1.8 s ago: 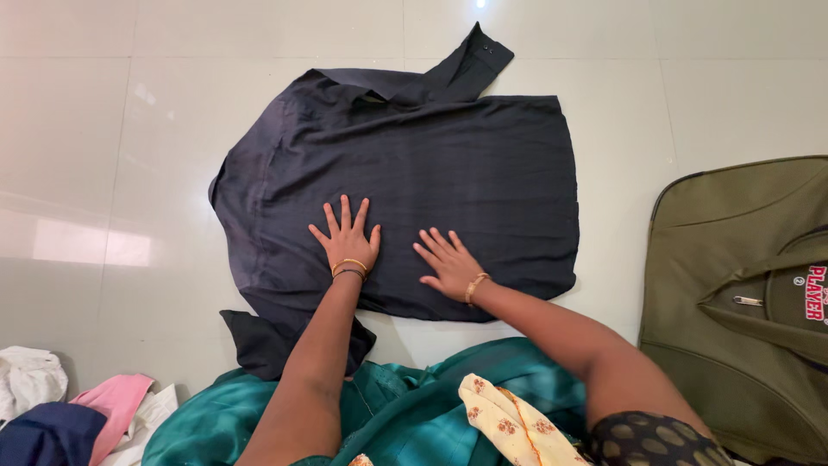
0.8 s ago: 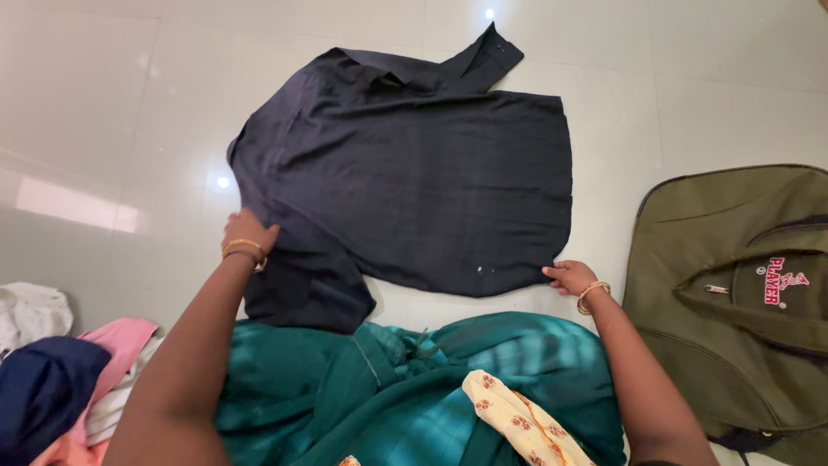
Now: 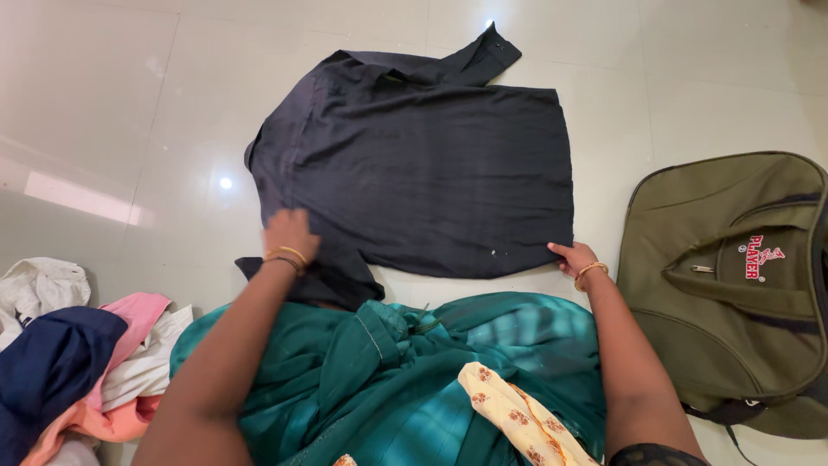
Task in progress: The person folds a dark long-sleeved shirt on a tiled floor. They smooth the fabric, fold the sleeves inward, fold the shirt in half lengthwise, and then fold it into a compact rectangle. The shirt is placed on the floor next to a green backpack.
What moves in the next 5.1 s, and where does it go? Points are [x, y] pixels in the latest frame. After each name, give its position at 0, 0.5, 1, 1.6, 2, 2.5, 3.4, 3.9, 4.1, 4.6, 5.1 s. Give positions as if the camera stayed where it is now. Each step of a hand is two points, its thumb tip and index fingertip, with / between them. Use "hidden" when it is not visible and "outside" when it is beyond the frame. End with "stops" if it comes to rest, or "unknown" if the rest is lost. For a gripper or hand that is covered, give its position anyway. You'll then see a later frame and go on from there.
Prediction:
dark long-sleeved shirt: [414, 175] [413, 185] [414, 179] [409, 173] [405, 152] stops
left hand: [317, 238]/[301, 217] [311, 283]/[307, 274] [289, 260]/[283, 256] [294, 192]/[301, 186] [316, 158]/[290, 135] [308, 231]/[271, 223] [301, 210]/[268, 195] [269, 190]/[259, 196] [270, 197]/[254, 204] [286, 200]/[269, 192] [266, 191]/[254, 189]
right hand: [547, 243]/[554, 247] [539, 269]/[547, 272] [569, 257]/[570, 249] [566, 208]/[563, 205] [526, 186]/[542, 167] [517, 202]/[520, 187] [517, 201]/[522, 183] [520, 215]/[539, 191] [524, 231]/[544, 221] [535, 206]/[554, 188] [537, 213]/[559, 211]

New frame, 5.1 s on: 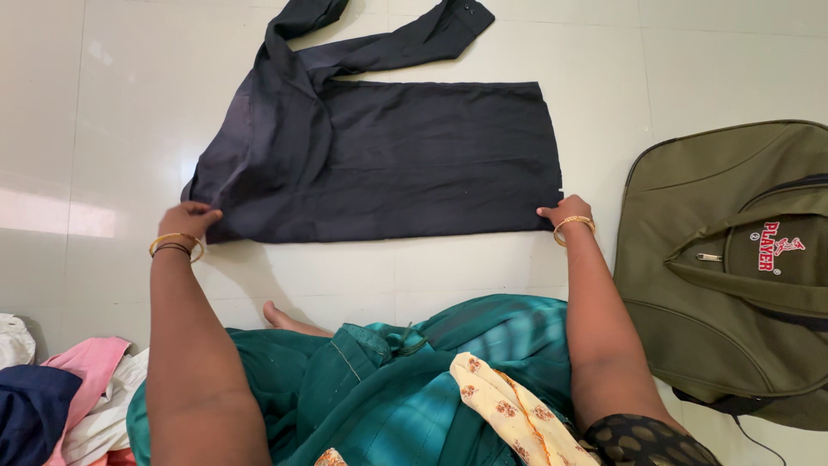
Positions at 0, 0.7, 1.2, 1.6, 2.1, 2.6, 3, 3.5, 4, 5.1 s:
left hand: [221, 214]/[207, 211] [231, 229]/[218, 223] [301, 193]/[293, 177] [383, 216]/[369, 184] [382, 219]/[369, 186] [382, 219]/[370, 186] [382, 219]/[370, 186] [365, 218]/[351, 186] [288, 209]/[236, 203] [382, 220]/[374, 186]
right hand: [538, 212]/[561, 208] [546, 226]/[572, 224] [479, 198]/[492, 165] [457, 210]/[468, 179] [403, 232]/[404, 194] [496, 190]/[514, 160] [455, 203]/[465, 165] [451, 210]/[457, 176] [448, 210]/[455, 176] [420, 223]/[421, 185]

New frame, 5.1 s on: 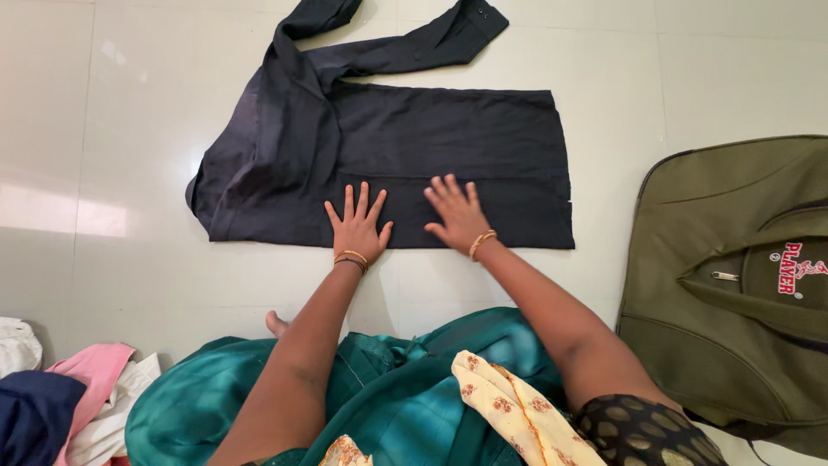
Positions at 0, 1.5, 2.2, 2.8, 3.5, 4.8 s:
dark long-sleeved shirt: [387, 166] [387, 166] [387, 166] [387, 166] [387, 166] [385, 189]
left hand: [389, 225]/[382, 192] [387, 225]/[381, 192] [388, 224]/[381, 193] [319, 218]/[267, 206] [315, 248]/[266, 231] [253, 160]/[244, 154]
right hand: [427, 229]/[428, 192] [484, 196]/[499, 167] [452, 211]/[469, 178] [457, 217]/[472, 183] [465, 234]/[474, 198] [478, 204]/[480, 191]

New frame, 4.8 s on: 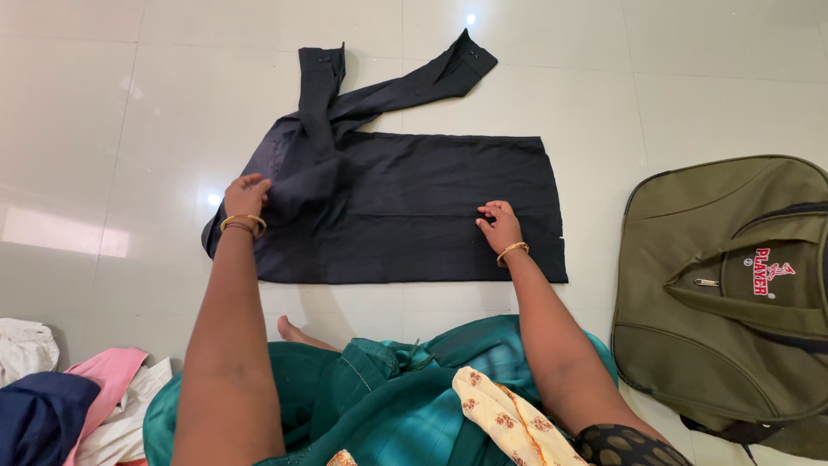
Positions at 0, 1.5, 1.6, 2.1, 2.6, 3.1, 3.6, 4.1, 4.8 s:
left hand: [269, 182]/[261, 176] [357, 240]/[347, 235] [359, 237]/[346, 235] [377, 220]/[355, 230] [380, 253]/[378, 247] [409, 297]/[421, 288] [410, 297]/[419, 292] [415, 277]/[413, 272] [413, 274]/[417, 271]
right hand: [478, 220]/[480, 209] [376, 213]/[379, 185] [409, 227]/[412, 205] [425, 265]/[429, 247] [412, 242]/[407, 231] [399, 261]/[396, 240] [403, 265]/[400, 245] [433, 221]/[430, 216] [449, 216]/[451, 206]

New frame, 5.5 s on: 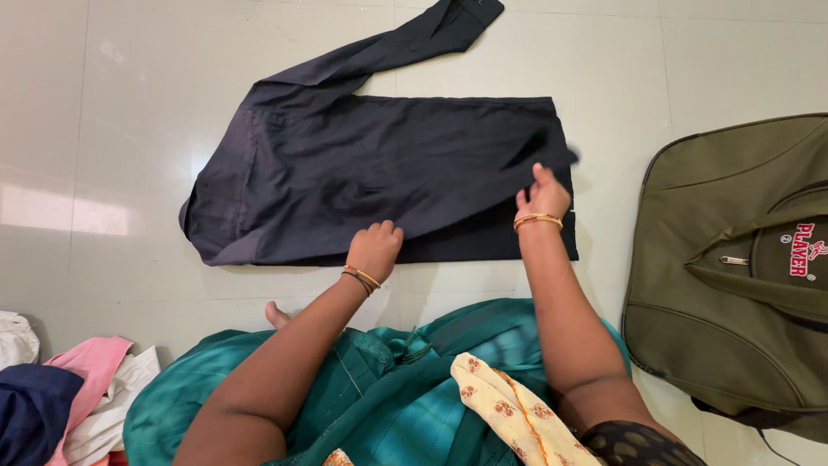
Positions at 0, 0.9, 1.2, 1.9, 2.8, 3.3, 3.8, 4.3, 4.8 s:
left hand: [389, 245]/[392, 242] [354, 199]/[364, 190] [363, 199]/[357, 202] [350, 192]/[351, 188] [345, 188]/[342, 164] [397, 222]/[386, 187] [387, 215]/[376, 182] [362, 216]/[353, 182] [299, 177]/[298, 177]
right hand: [537, 166]/[543, 163] [566, 206]/[571, 198] [548, 181]/[552, 172] [542, 195]/[547, 183] [549, 179]/[551, 173] [452, 194]/[456, 164] [451, 203]/[462, 169] [470, 194]/[483, 163] [471, 193]/[484, 162]

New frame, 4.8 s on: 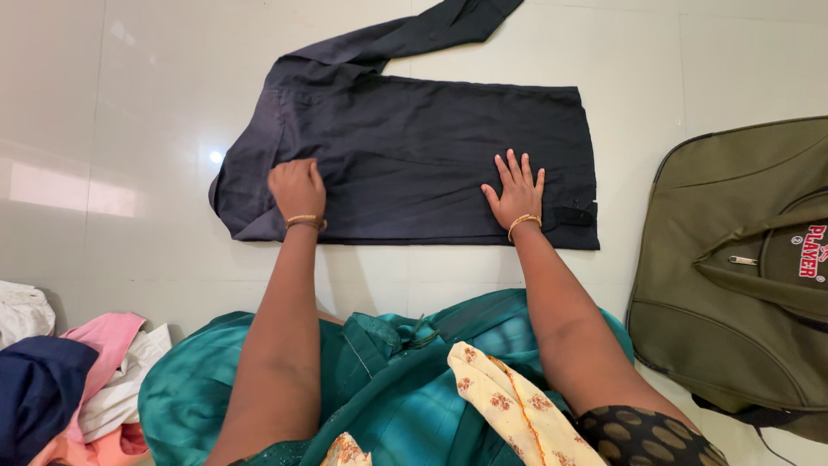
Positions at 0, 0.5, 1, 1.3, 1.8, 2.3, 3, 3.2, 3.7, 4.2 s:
left hand: [315, 164]/[313, 164] [337, 175]/[335, 171] [321, 160]/[320, 162] [334, 171]/[331, 163] [324, 165]/[324, 168] [341, 173]/[336, 169] [433, 203]/[426, 168] [408, 202]/[393, 165] [336, 187]/[321, 159] [336, 184]/[322, 155]
right hand: [483, 186]/[498, 156] [486, 186]/[499, 157] [486, 185]/[498, 156] [486, 185]/[499, 156] [487, 184]/[498, 157] [486, 184]/[498, 156] [486, 182]/[499, 155] [486, 182]/[498, 154] [483, 177]/[495, 148] [365, 214]/[372, 173]

